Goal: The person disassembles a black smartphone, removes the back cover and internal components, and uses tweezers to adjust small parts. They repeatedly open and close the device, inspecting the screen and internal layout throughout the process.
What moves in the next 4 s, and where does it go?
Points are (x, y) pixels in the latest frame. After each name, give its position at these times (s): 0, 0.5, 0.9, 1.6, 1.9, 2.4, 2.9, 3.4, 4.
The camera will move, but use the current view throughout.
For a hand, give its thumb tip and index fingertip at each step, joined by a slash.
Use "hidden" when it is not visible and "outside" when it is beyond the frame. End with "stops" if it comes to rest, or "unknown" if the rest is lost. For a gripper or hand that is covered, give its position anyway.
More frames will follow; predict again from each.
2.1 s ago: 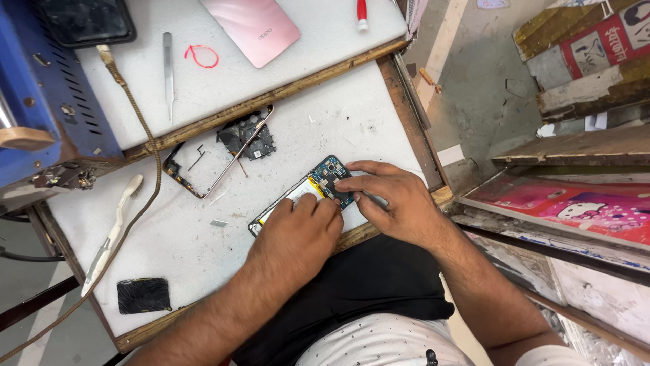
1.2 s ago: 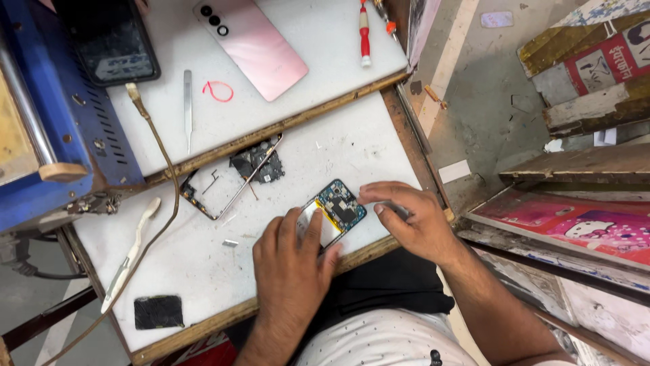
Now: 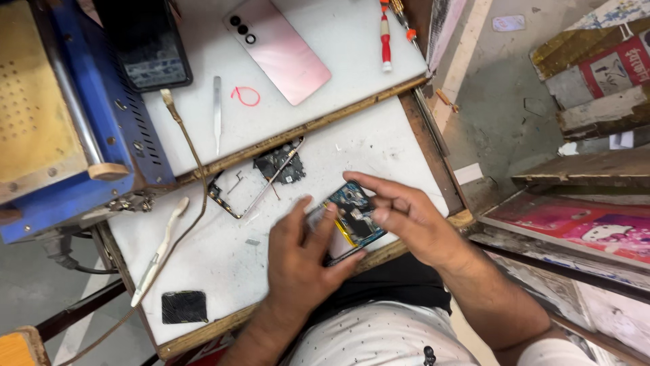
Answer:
black smartphone with open back: (342, 223) (281, 234) (278, 239) (284, 240) (284, 239) (289, 239) (288, 241) (275, 250) (276, 252)
left hand: (362, 258)/(331, 209) (232, 234)/(292, 189) (234, 234)/(319, 201) (241, 234)/(324, 206) (242, 232)/(326, 205) (243, 231)/(330, 204) (245, 230)/(327, 205) (235, 238)/(319, 222) (238, 240)/(321, 225)
right hand: (374, 214)/(348, 180) (333, 215)/(320, 212) (317, 230)/(307, 231) (321, 230)/(315, 234) (324, 228)/(318, 234) (326, 223)/(319, 228) (323, 225)/(318, 230) (313, 249)/(305, 251) (315, 251)/(309, 255)

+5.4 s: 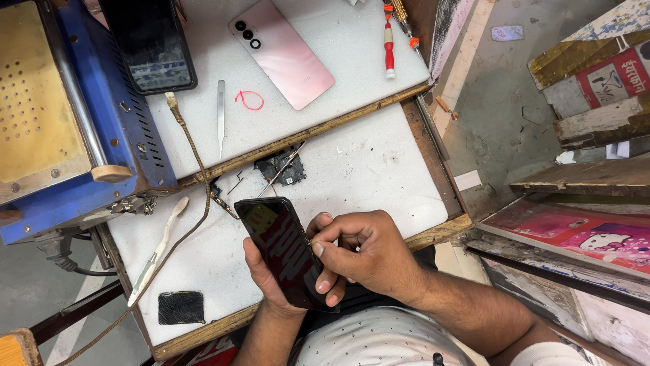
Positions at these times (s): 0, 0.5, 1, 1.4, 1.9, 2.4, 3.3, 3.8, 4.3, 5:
black smartphone with open back: (283, 253) (283, 251) (286, 250) (288, 248) (290, 246) (292, 248) (334, 228) (333, 237) (335, 244) (333, 244)
left hand: (242, 244)/(319, 220) (244, 241)/(325, 219) (245, 241)/(328, 218) (246, 241)/(328, 215) (249, 238)/(329, 213) (249, 240)/(332, 215) (358, 257)/(325, 218) (331, 250)/(322, 232) (333, 256)/(323, 240) (333, 257)/(323, 241)
right hand: (321, 247)/(315, 249) (321, 245)/(318, 245) (322, 243)/(319, 244) (327, 237)/(320, 241) (328, 231)/(321, 237) (333, 234)/(324, 239) (358, 223)/(349, 208) (360, 237)/(356, 222) (357, 243)/(358, 231) (359, 243)/(358, 217)

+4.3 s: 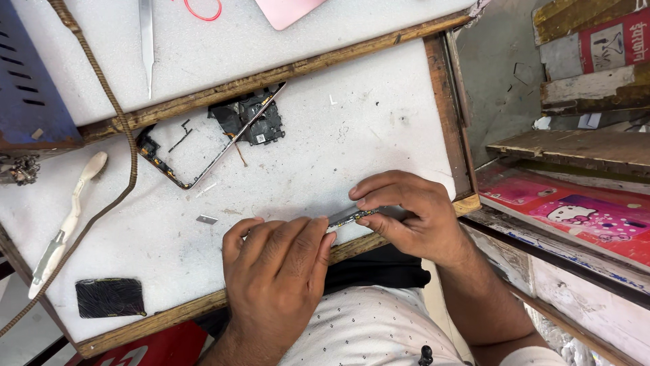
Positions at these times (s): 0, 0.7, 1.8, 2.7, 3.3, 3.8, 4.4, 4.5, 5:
black smartphone with open back: (333, 223) (331, 224) (327, 204) (272, 213) (272, 234) (279, 242) (274, 241) (276, 241) (281, 236)
left hand: (331, 239)/(321, 219) (332, 241)/(319, 220) (354, 237)/(353, 193) (206, 245)/(299, 146) (196, 237)/(339, 176) (202, 238)/(342, 191) (201, 235)/(338, 193) (201, 236)/(339, 192) (210, 234)/(340, 188)
right hand: (360, 221)/(364, 206) (363, 222)/(368, 190) (354, 192)/(361, 160) (405, 147)/(377, 115) (338, 213)/(320, 213) (345, 233)/(331, 238) (335, 229)/(326, 230) (335, 229)/(326, 230) (337, 217)/(327, 220)

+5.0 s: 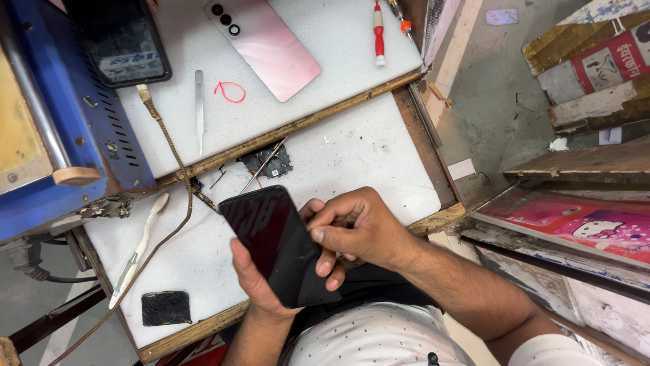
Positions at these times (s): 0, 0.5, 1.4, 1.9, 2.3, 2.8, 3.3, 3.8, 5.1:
black smartphone with open back: (278, 246) (304, 243) (302, 248) stops
left hand: (227, 244)/(319, 207) (254, 233)/(332, 209) (255, 239)/(329, 216) stops
right hand: (320, 231)/(315, 235) (342, 217)/(336, 226) (337, 224)/(334, 236) stops

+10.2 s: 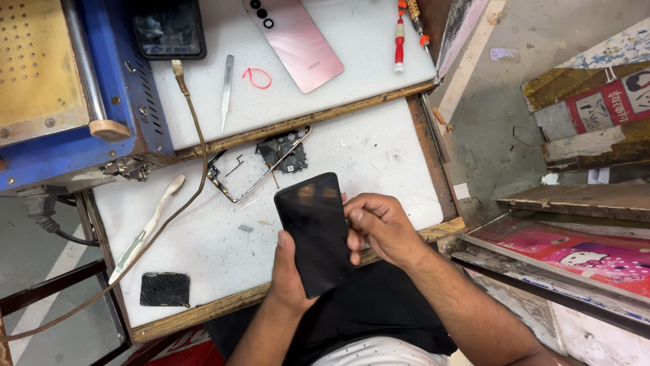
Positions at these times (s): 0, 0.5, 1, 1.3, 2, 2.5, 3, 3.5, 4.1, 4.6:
black smartphone with open back: (315, 234) (328, 213) (317, 215) (316, 209) (323, 209) (329, 206) (330, 205) (326, 205) (321, 210) (321, 200)
gold braided charging cable: (200, 189) (200, 189) (200, 189) (200, 189) (90, 275) (79, 282) (55, 284) (86, 265) (84, 265) (95, 268)
black phone in dark case: (168, 27) (168, 27) (168, 27) (168, 27) outside outside stops
left hand: (279, 229)/(344, 200) (349, 241)/(317, 196) (273, 207)/(250, 178) (200, 129)/(173, 111) (157, 30)/(133, 28) (155, 37)/(130, 35) (248, 297)/(245, 267) (266, 260)/(262, 237) (265, 258)/(260, 236) (289, 237)/(297, 212)
right hand: (358, 210)/(346, 219) (354, 218)/(338, 214) (351, 213)/(340, 206) (352, 205)/(338, 202) (360, 203)/(346, 200) (367, 198)/(352, 194) (366, 198)/(352, 192) (364, 197)/(347, 194) (355, 208)/(340, 205) (365, 196)/(363, 155)

